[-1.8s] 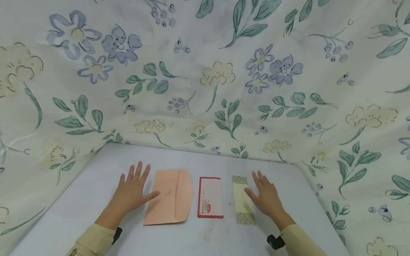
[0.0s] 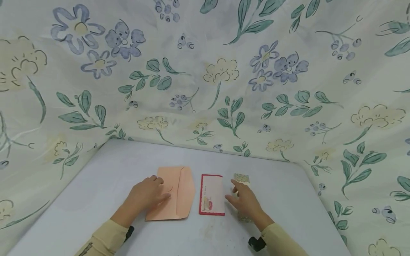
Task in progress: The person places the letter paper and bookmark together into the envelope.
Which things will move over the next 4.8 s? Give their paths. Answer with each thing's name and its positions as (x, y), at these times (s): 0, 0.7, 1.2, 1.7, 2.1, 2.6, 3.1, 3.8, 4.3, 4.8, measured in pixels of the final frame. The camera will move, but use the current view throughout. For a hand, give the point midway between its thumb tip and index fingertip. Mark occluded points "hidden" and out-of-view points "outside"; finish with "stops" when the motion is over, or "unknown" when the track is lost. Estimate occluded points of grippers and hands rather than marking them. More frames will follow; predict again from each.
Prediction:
left hand: (156, 188) (161, 187) (163, 188) (166, 189) (166, 189) (166, 188) (167, 188) (170, 188) (177, 191) (177, 194)
right hand: (217, 188) (211, 191) (207, 192) (205, 192) (202, 193) (197, 192) (192, 191) (186, 188) stops

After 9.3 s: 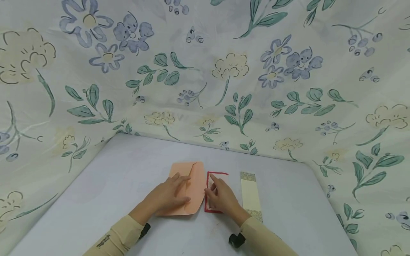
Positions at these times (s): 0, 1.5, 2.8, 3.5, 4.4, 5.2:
right hand: (197, 181) (215, 181) (215, 182) (215, 182) (210, 184) (215, 181)

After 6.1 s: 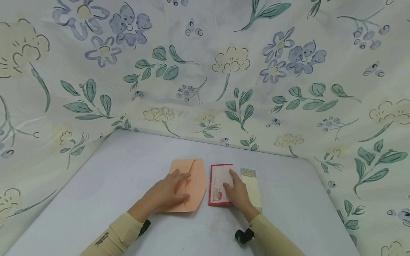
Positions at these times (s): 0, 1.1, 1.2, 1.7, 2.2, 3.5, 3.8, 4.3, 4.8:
red-bordered letter paper: (222, 185) (222, 183) (222, 182) (222, 181) (221, 179) (214, 180) (214, 180) stops

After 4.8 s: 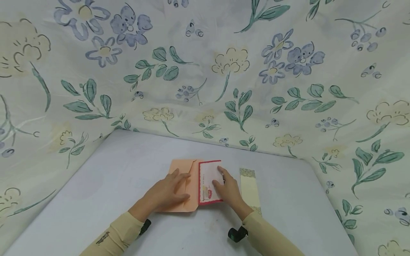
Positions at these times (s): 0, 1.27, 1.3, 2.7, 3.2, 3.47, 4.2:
red-bordered letter paper: (211, 182) (204, 183) (204, 183) (197, 185) stops
right hand: (205, 172) (197, 175) (197, 175) (190, 179) (193, 178) (190, 179) (191, 174)

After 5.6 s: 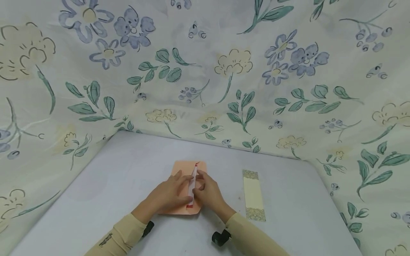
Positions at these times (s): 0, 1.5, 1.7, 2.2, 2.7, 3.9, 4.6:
right hand: (185, 179) (194, 179) (197, 179) (204, 179) (208, 180) (215, 181) (220, 182)

